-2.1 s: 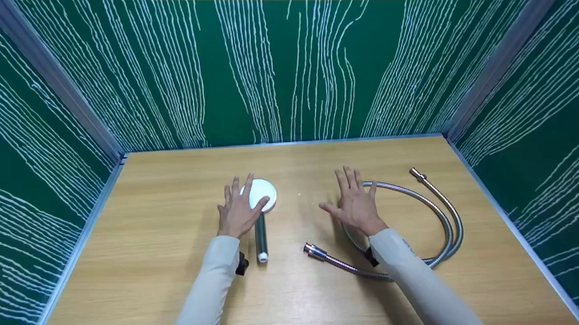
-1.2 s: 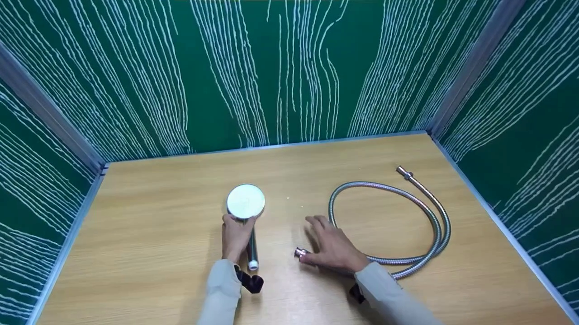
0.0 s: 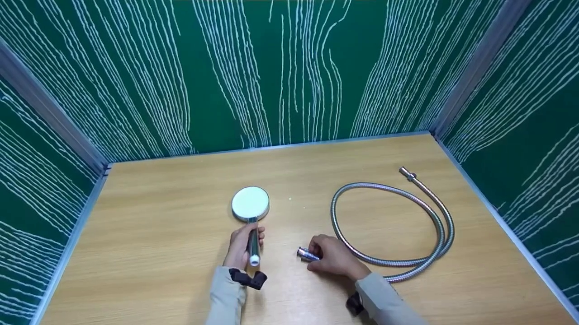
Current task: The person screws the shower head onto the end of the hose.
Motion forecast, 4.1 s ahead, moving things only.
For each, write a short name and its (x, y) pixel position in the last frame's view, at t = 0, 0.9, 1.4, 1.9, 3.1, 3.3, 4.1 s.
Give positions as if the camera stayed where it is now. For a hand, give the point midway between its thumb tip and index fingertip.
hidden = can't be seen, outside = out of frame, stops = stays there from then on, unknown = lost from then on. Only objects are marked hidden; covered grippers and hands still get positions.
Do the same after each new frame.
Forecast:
chrome shower head with round white face: (252, 218) (243, 217) (238, 219) stops
left hand: (272, 223) (267, 220) (264, 217) (262, 214) (265, 216) stops
right hand: (321, 258) (319, 252) (316, 246) (315, 248) (305, 251) stops

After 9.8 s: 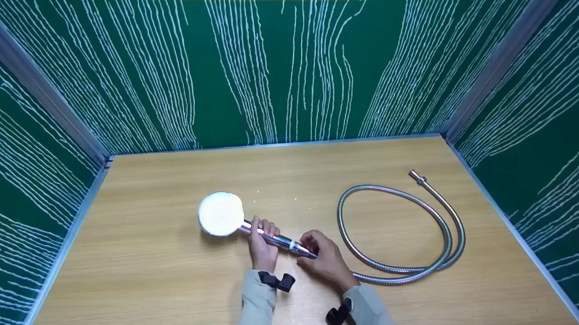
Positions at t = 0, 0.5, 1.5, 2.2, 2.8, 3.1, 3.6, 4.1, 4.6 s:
right hand: (311, 250) (312, 251) (310, 241) stops

